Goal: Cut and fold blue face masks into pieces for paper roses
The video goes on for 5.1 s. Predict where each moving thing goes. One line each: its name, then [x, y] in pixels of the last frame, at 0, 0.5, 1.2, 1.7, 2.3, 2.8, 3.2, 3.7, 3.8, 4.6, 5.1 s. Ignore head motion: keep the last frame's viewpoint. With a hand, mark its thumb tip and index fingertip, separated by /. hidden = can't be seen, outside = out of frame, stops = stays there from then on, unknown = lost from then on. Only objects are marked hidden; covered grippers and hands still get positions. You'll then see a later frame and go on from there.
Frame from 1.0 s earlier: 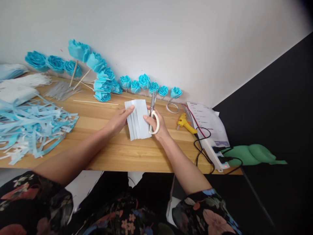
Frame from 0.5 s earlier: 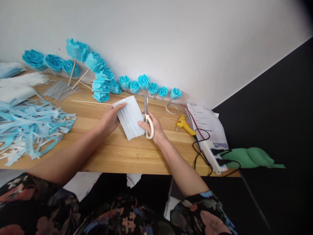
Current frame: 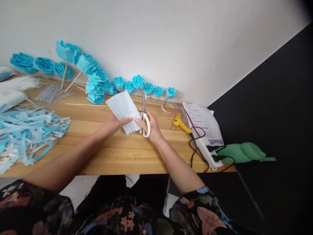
light blue pleated face mask: [125, 112] [108, 100] [108, 99] [108, 99] [108, 100] [108, 100] [109, 100] [113, 100] stops
white-handled scissors: [145, 116] [141, 121] [138, 124] stops
left hand: [134, 118]/[131, 110] [117, 102]/[114, 94] [118, 104]/[116, 96] [119, 105]/[117, 97] [118, 105]/[116, 96] [118, 105]/[116, 94] [118, 103]/[117, 96] [126, 109]/[124, 103] [124, 109]/[124, 103] [128, 113]/[126, 106] [128, 113]/[126, 106]
right hand: [133, 119]/[137, 111] [133, 120]/[131, 116] [129, 127]/[126, 121] [128, 128]/[126, 122] [129, 127]/[126, 121] [129, 127]/[126, 121] [129, 126]/[126, 120] [129, 125]/[127, 119] [130, 124]/[127, 119] [130, 125]/[129, 125] [130, 123]/[132, 126]

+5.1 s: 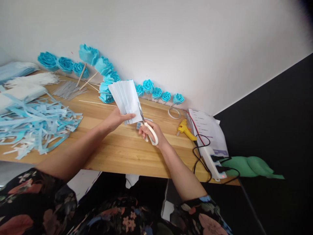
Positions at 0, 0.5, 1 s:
right hand: [139, 125]/[139, 127] [138, 125]/[140, 129] [138, 126]/[138, 114]

